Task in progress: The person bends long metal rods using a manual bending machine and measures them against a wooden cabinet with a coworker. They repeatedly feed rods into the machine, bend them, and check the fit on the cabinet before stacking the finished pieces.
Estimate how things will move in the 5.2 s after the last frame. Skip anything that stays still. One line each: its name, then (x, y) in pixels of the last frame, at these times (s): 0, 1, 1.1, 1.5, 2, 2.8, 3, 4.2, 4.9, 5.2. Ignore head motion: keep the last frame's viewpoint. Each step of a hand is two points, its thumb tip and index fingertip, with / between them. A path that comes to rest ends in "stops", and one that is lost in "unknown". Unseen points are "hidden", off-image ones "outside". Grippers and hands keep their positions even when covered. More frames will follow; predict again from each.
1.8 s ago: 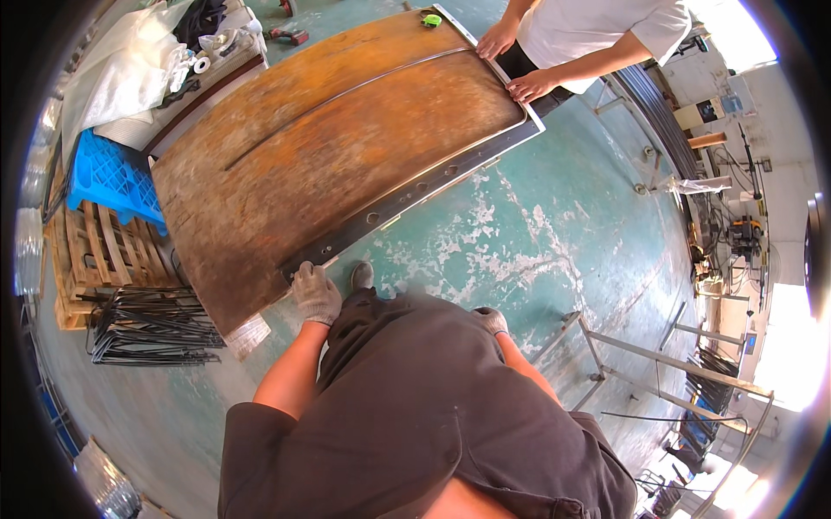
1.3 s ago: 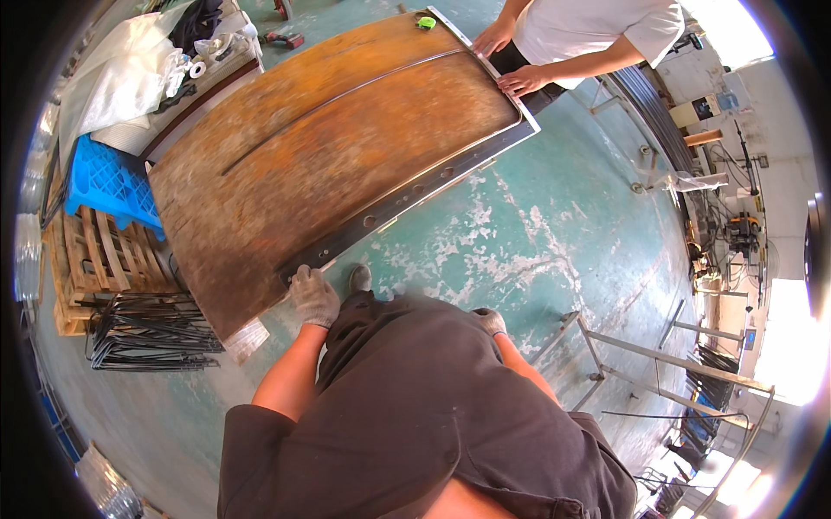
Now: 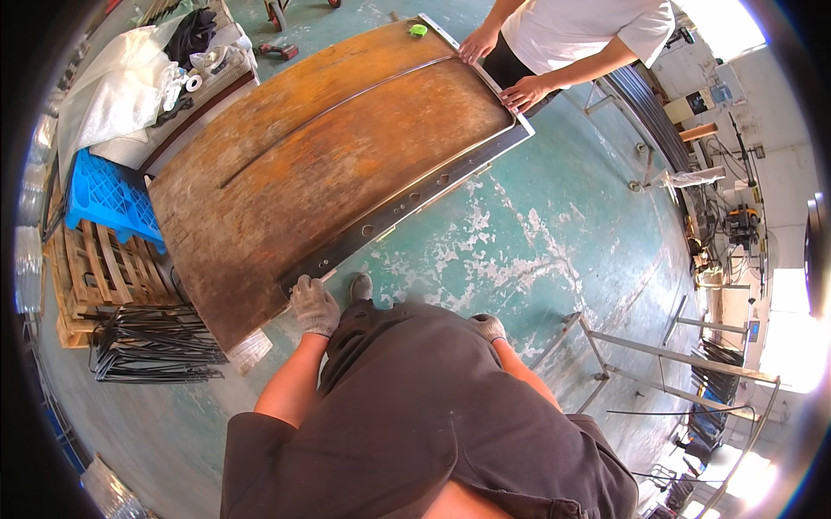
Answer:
left hand: (323, 292)/(319, 287) (324, 293)/(319, 286) (324, 293)/(319, 287) (325, 292)/(319, 287) (324, 292)/(319, 287) (323, 290)/(319, 287) (323, 290)/(319, 287) (356, 301)/(356, 301) (478, 266)/(473, 267) (510, 249)/(499, 248)

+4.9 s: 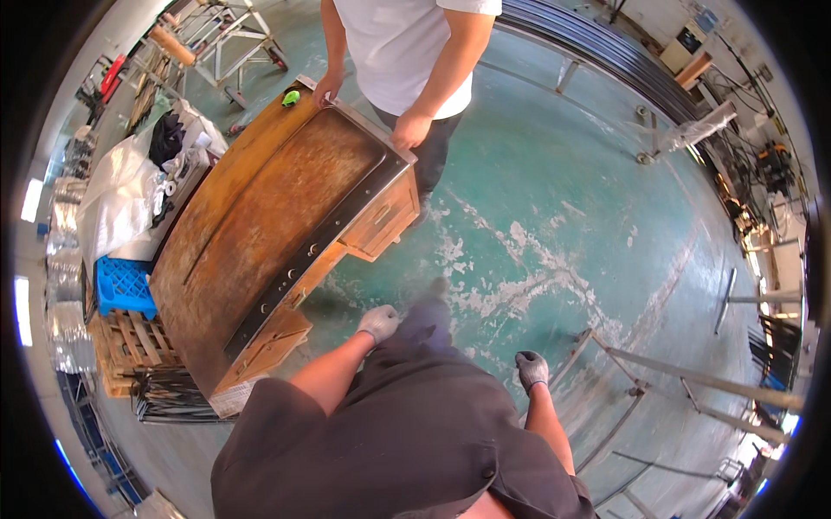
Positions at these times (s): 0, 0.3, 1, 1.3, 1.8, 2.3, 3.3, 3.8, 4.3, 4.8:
long dark metal rod: hidden hidden hidden hidden hidden hidden (771, 124) (777, 149) (781, 155) (785, 163)
left hand: (394, 318)/(395, 318) (448, 288)/(440, 289) (584, 150)/(579, 153) (632, 139)/(628, 142) (638, 106)/(635, 108) (651, 119)/(648, 122) (724, 66)/(724, 67) (742, 85)/(743, 88) (738, 82)/(738, 85) (745, 98)/(745, 102)
right hand: (520, 354)/(520, 354) (585, 293)/(583, 294) (666, 227)/(664, 232) (680, 147)/(679, 149) (666, 113)/(667, 109) (666, 112)/(666, 112) (766, 144)/(766, 144) (776, 183)/(777, 182) (784, 191)/(785, 191) (784, 182)/(785, 181)

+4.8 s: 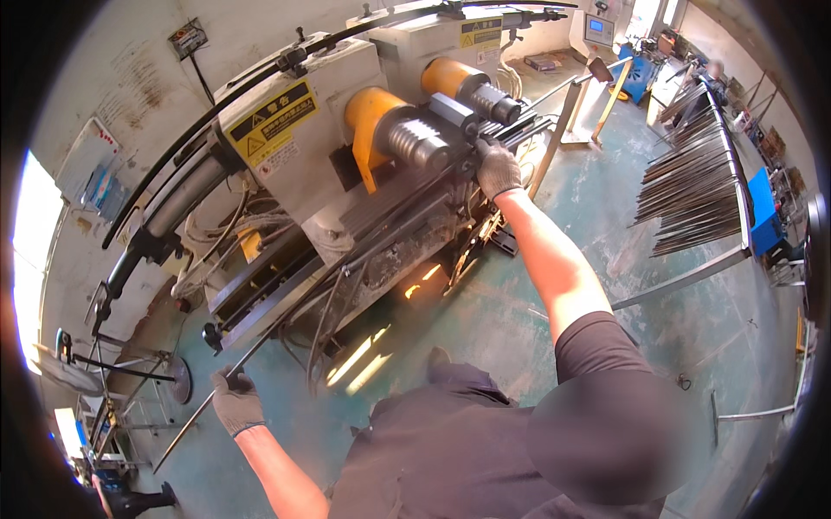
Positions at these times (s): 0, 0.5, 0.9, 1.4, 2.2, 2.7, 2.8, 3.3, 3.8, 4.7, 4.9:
long dark metal rod: (435, 182) (447, 156) (456, 142) (462, 145) (456, 147) stops
left hand: (210, 374)/(222, 369) (255, 288)/(267, 285) (239, 299)/(255, 295) (230, 315)/(240, 313) (247, 303)/(256, 299) (303, 306)/(310, 301) (320, 333)/(322, 329) (328, 352)/(326, 351) (334, 359)/(333, 359) (339, 329)/(339, 327) (313, 316)/(317, 314)
right hand: (478, 160)/(475, 143) (461, 156)/(466, 132) (471, 138)/(482, 131) (474, 133)/(488, 136) (481, 131)/(494, 126) (493, 155)/(509, 147) (495, 199)/(509, 194) (485, 360)/(494, 366) (471, 321)/(479, 322) (508, 301)/(513, 304) (528, 254)/(535, 255)

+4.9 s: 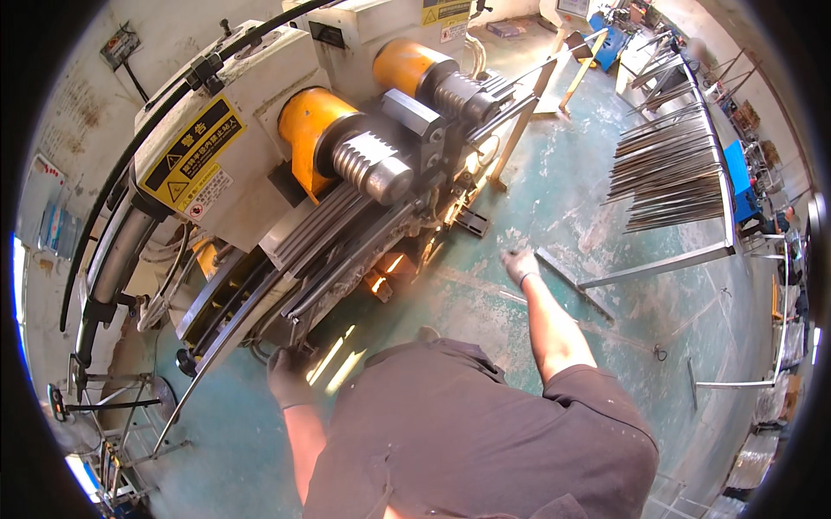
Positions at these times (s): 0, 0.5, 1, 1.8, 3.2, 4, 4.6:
long dark metal rod: (418, 158) (418, 158) (425, 154) (426, 161) (426, 156) (427, 160) (441, 155)
left hand: (281, 351)/(285, 347) (164, 335)/(172, 317) (100, 68)/(123, 59) outside outside outside outside
right hand: (501, 255)/(507, 254) (558, 78)/(556, 81) outside outside outside outside/(496, 1) outside/(505, 2)

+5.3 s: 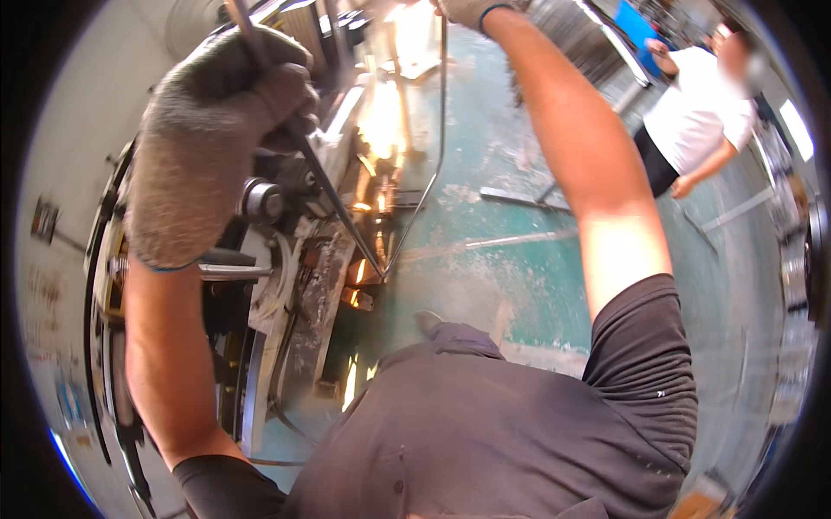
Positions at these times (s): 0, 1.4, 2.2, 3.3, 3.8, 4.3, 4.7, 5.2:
long dark metal rod: (413, 223) (661, 293) outside stops
left hand: (294, 70)/(306, 65) (691, 213)/(690, 210) (613, 317)/(610, 315) (608, 348)/(605, 348) (666, 373)/(664, 372) (688, 420)/(686, 418) (701, 439)/(699, 437) (705, 443)/(704, 441)
right hand: outside (644, 321)/(645, 319) (555, 413)/(557, 417) (565, 439)/(557, 442) (561, 464)/(553, 462) (648, 481)/(640, 483) (646, 489)/(639, 491) (642, 485)/(634, 488)

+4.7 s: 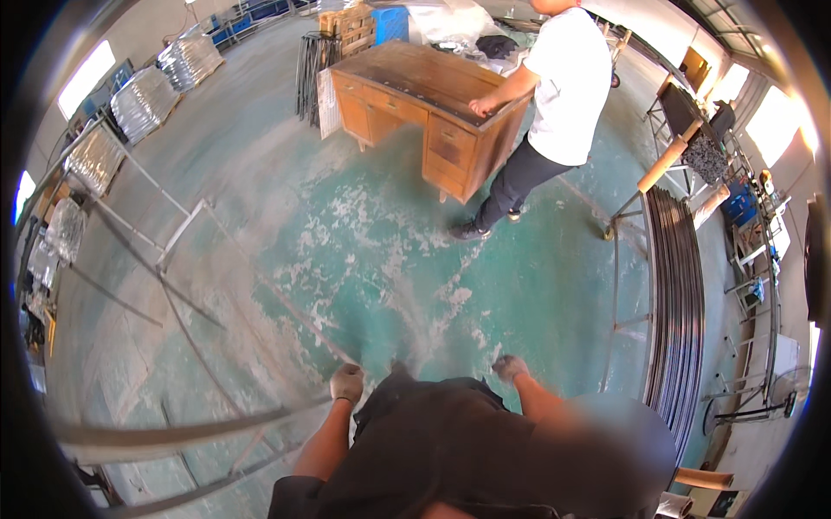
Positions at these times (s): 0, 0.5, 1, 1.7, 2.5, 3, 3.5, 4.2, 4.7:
left hand: (359, 371)/(357, 369) (331, 296)/(329, 297) (320, 200)/(320, 202) (306, 153)/(306, 155) (328, 106)/(327, 110) (325, 106)/(324, 109) (326, 110)/(327, 113) stops
right hand: (490, 361)/(495, 360) (458, 315)/(467, 315) (433, 189)/(429, 189) (396, 189)/(398, 194) (368, 188)/(365, 196) (357, 148)/(359, 158) (359, 168)/(362, 177) (363, 154)/(363, 163) (362, 158)/(363, 168)

